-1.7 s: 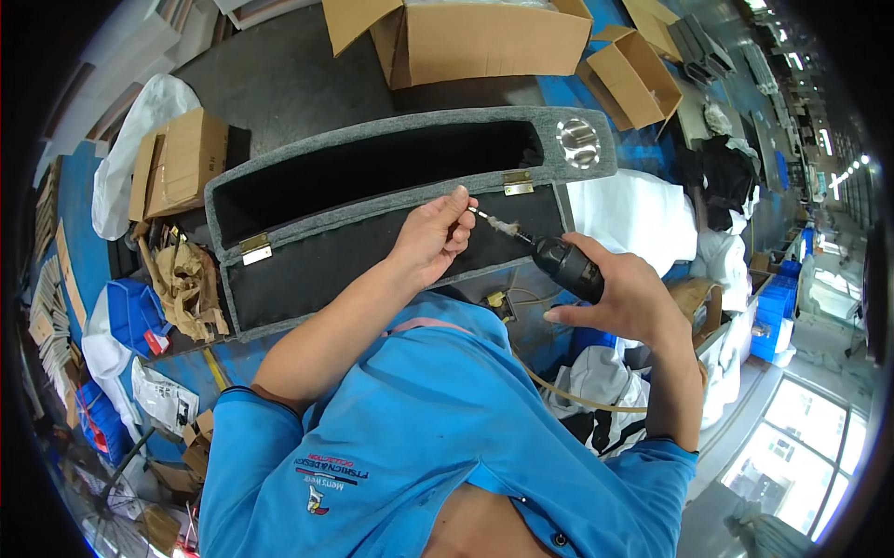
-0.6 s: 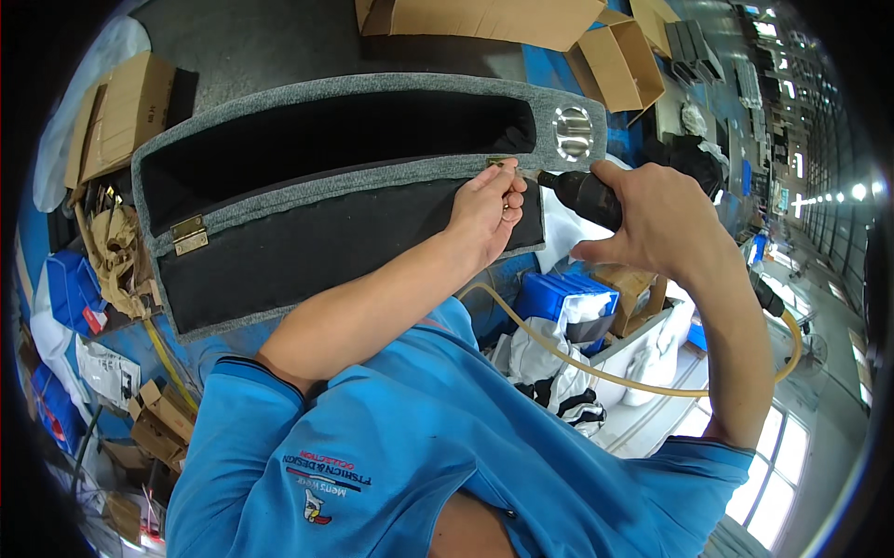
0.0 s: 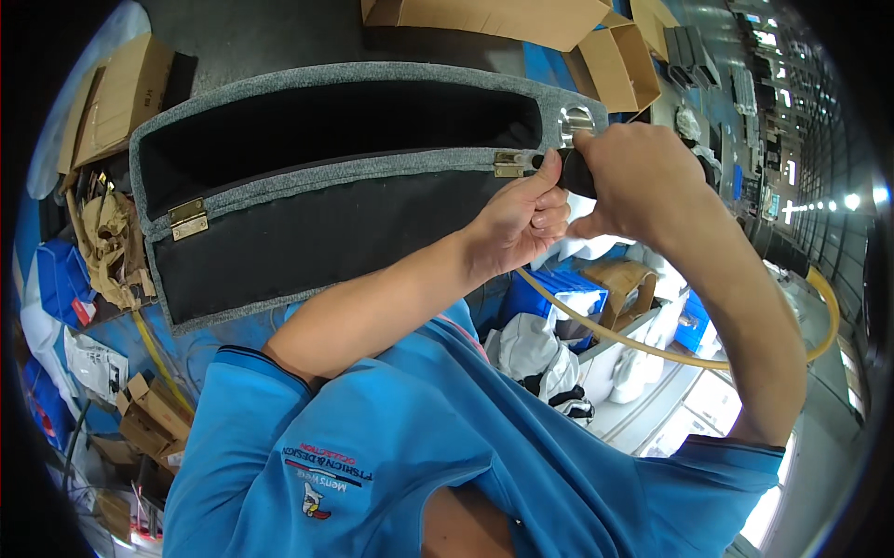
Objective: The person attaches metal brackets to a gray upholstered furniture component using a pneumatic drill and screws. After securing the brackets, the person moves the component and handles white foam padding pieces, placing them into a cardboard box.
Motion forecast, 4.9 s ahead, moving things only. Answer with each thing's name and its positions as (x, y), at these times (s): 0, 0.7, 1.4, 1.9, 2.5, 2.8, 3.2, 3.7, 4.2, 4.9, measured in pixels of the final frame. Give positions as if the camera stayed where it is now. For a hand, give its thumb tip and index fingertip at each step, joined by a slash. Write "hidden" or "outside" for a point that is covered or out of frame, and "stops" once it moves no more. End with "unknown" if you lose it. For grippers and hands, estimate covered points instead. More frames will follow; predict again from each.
black pneumatic drill with air hose: (580, 173) (615, 185) (460, 244) (262, 249) (212, 220) (201, 196) (200, 195) (230, 188) (251, 370) (274, 380)
left hand: (542, 143)/(533, 202) (462, 153)/(485, 164) (286, 197)/(309, 205) (205, 198)/(221, 196) (207, 191)/(221, 178) (151, 200)/(174, 256) (157, 204)/(183, 253) (119, 254)/(133, 281) (143, 252)/(147, 247) (148, 226)/(142, 218)
right hand: (590, 225)/(604, 161) (602, 228)/(621, 192) (471, 330)/(461, 209) (273, 357)/(255, 232) (208, 316)/(190, 218) (185, 289)/(156, 185) (196, 291)/(156, 187) (182, 294)/(229, 175) (273, 408)/(290, 352) (315, 397)/(333, 373)

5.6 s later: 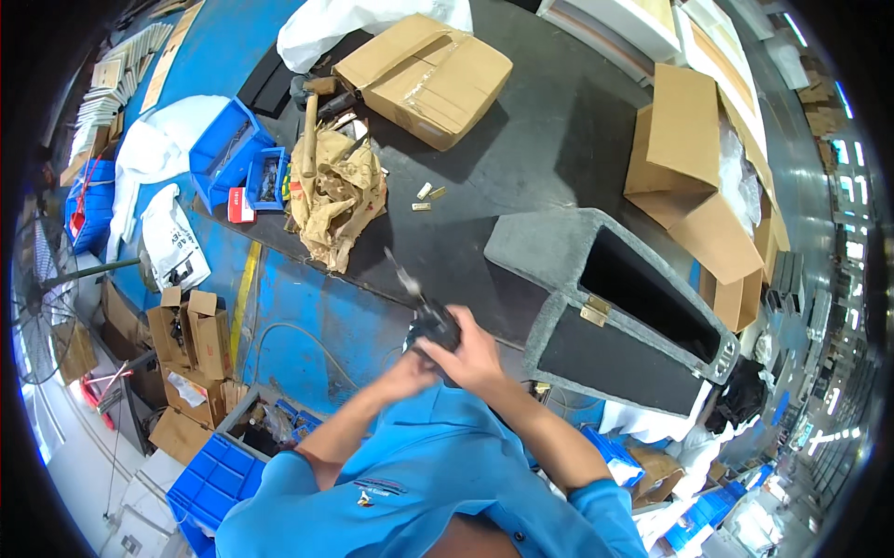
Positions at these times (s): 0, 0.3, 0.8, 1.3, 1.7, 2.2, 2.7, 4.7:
gray upholstered armrest with hinged lid and cup holder: (603, 304) (603, 304) (603, 304) (593, 291) (574, 267) (593, 248) (625, 319) (637, 312)
black pneumatic drill with air hose: (433, 325) (409, 225) (395, 204) (389, 208) stops
left hand: (430, 357)/(429, 324) (421, 262)/(404, 256) (393, 240)/(379, 236) (284, 227)/(287, 234) (285, 185)/(285, 186) (273, 179)/(271, 179) (548, 282)/(554, 276) (633, 248)/(601, 244)
right hand: (424, 346)/(447, 309) (401, 355)/(416, 302) (572, 390)/(579, 373) (527, 366)/(584, 315) (561, 372)/(606, 331) (541, 378)/(592, 337) (585, 398)/(636, 391) (654, 286)/(646, 264)

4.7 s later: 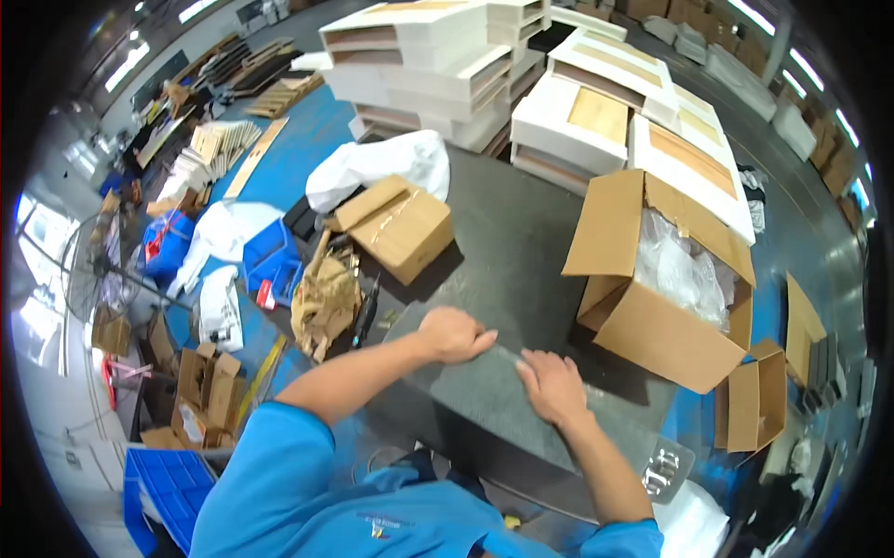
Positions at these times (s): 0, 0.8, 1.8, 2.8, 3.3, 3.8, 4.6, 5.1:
gray upholstered armrest with hinged lid and cup holder: (524, 405) (506, 411) (580, 450) (575, 414) (573, 409) (586, 453) (583, 444) (496, 378)
small thin metal bit: hidden hidden hidden hidden hidden hidden (617, 457) (461, 425)
left hand: (491, 332)/(473, 335) (421, 346)/(424, 337) (601, 455)/(602, 449) (610, 382)/(605, 365) (606, 378)/(587, 377) (593, 455)/(596, 442) (601, 459)/(610, 456) (449, 429)/(451, 426)
right hand: (520, 370)/(528, 355) (503, 485)/(509, 456) (571, 519)/(593, 492) (617, 399)/(628, 374) (609, 397)/(614, 391) (571, 527)/(587, 503) (599, 509)/(607, 481) (557, 385)/(576, 354)

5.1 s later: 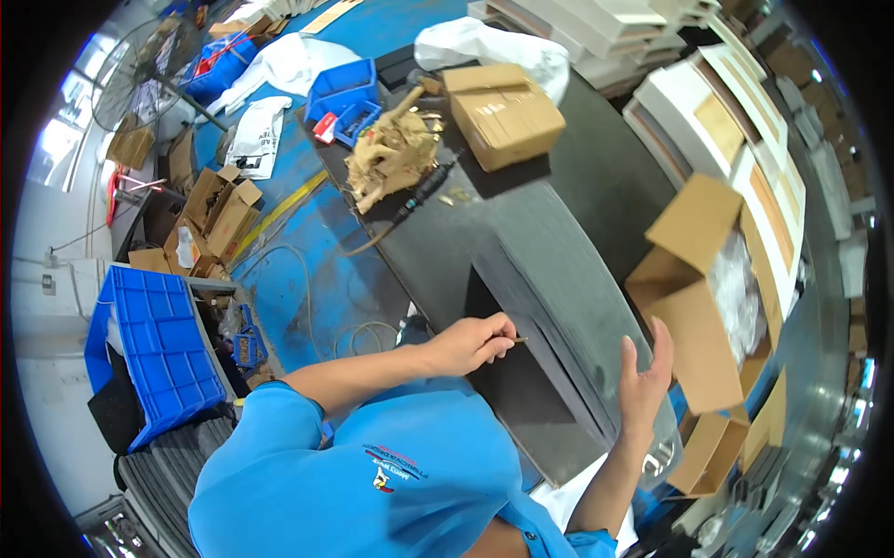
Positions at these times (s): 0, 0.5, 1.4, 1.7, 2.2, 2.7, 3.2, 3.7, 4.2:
gray upholstered armrest with hinged lid and cup holder: (566, 307) (561, 311) (591, 357) (574, 379) (554, 388) (553, 380) (577, 440) (607, 518) outside
left hand: (507, 339)/(507, 336) (344, 142)/(361, 145) (538, 169)/(535, 176) (490, 172)/(492, 180) (497, 158)/(499, 171) (533, 230)/(526, 226) (617, 321)/(612, 311) (640, 412)/(640, 402) (671, 486)/(674, 480)
right hand: (631, 342)/(656, 323) (630, 306)/(633, 309) (649, 471)/(661, 485) (652, 462)/(647, 463) (609, 498)/(596, 496) (608, 506)/(599, 481) (614, 490)/(607, 477) outside outside

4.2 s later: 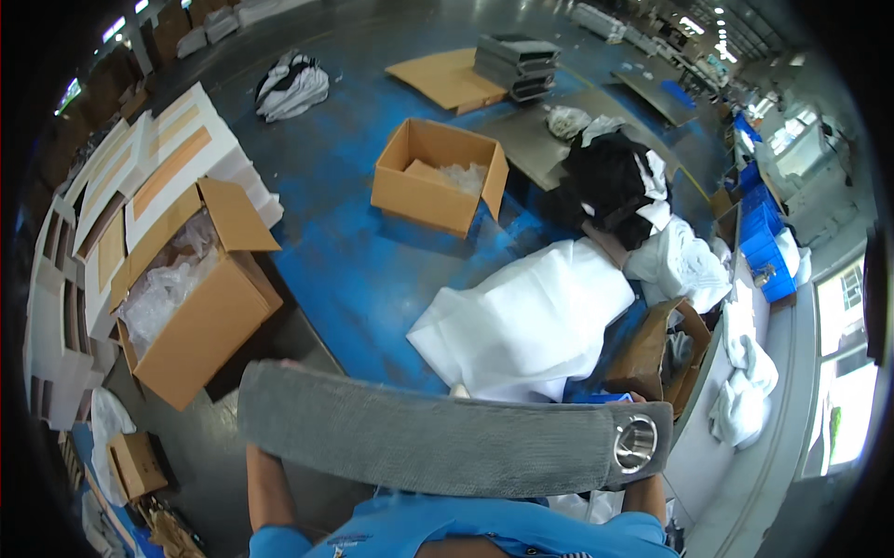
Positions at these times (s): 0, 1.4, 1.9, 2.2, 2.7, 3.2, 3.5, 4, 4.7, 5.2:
gray upholstered armrest with hinged lid and cup holder: (447, 439) (336, 117) (340, 67) (346, 52) (406, 31) (469, 25) (500, 22) (536, 25) (537, 22) (529, 40)
left hand: (295, 394)/(295, 381) (272, 84)/(279, 86) (269, 65)/(276, 66) (295, 40)/(303, 39) (374, 20)/(380, 22) (437, 12)/(440, 14) (471, 7)/(471, 9) (499, 8)/(496, 8) (474, 8)/(474, 10) (514, 66)/(523, 76)
right hand: (649, 399)/(630, 395) (494, 140)/(482, 137) (446, 64)/(440, 66) (444, 66)/(438, 67) (482, 43)/(475, 45) (541, 43)/(532, 41) (564, 44)/(562, 45) (595, 47)/(589, 45) (588, 30)/(580, 34) (563, 18)/(565, 27)

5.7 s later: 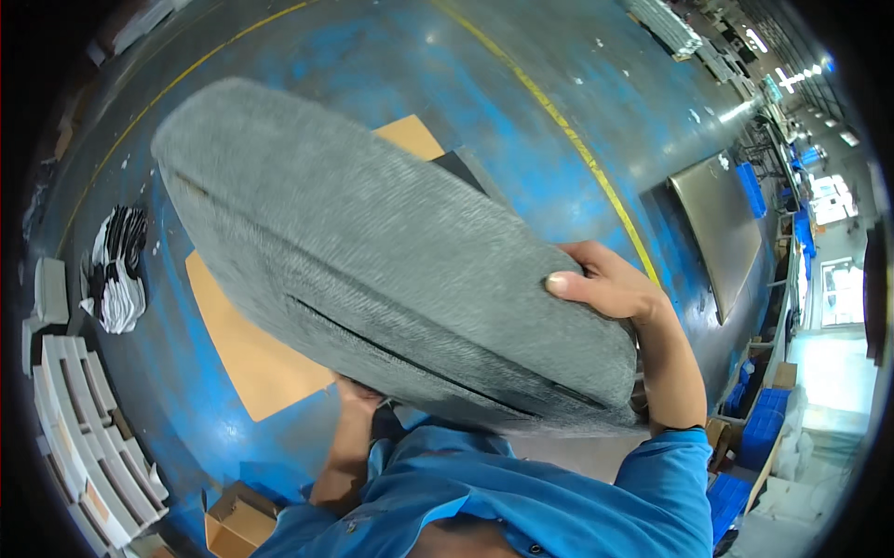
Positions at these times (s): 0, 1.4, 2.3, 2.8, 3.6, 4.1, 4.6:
gray upholstered armrest with hinged lid and cup holder: (398, 272) (404, 259) (388, 258) (381, 265) (409, 200) stops
left hand: (325, 359)/(359, 343) (339, 161)/(328, 162) (310, 360)/(322, 362) (328, 342)/(348, 343) (361, 355)/(370, 359) (316, 527)/(326, 526) (224, 508)/(232, 509)
right hand: (537, 273)/(527, 262) (469, 329)/(438, 322) (507, 299)/(505, 309) (481, 288)/(499, 297) (399, 323)/(423, 290) (317, 357)/(338, 329) (234, 392)/(246, 388)

